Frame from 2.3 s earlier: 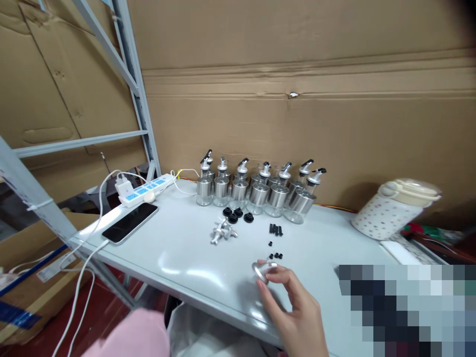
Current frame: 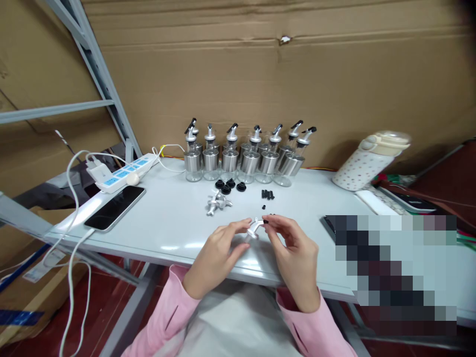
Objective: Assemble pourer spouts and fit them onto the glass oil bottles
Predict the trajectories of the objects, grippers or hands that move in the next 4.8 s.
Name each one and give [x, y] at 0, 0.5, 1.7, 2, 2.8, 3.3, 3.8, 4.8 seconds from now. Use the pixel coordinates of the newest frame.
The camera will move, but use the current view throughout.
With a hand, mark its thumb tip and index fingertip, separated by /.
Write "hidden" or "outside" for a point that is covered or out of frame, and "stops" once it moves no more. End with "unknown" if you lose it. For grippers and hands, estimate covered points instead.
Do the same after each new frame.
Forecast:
silver pourer spout: [254, 227] [256, 227] [251, 224] [252, 225] [253, 232] [256, 224] [261, 220] [254, 220]
black rubber stopper: [225, 189] [225, 189] [225, 189] [225, 189] [225, 189] [225, 189] [230, 189] [241, 225]
left hand: [249, 245]/[253, 226] [251, 246]/[254, 226] [244, 238]/[249, 221] [247, 241]/[250, 224] [239, 232]/[252, 231] [225, 180]/[231, 181] [228, 180]/[229, 184] [236, 220]/[233, 227]
right hand: [268, 226]/[267, 219] [270, 226]/[265, 218] [255, 237]/[264, 212] [257, 235]/[269, 212] [254, 239]/[255, 222] [260, 232]/[258, 222] [267, 230]/[265, 220] [257, 229]/[256, 217]

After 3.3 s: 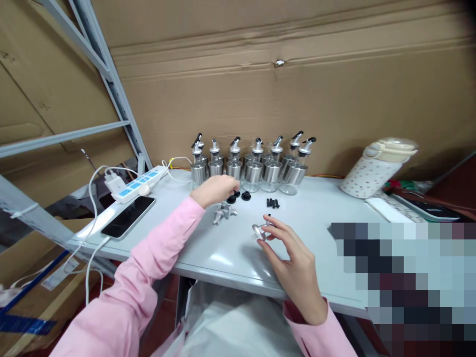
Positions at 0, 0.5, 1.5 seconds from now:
black rubber stopper: [231, 199] [235, 198] [245, 233]
left hand: [230, 190]/[236, 191] [232, 190]/[234, 194] [240, 228]/[238, 235]

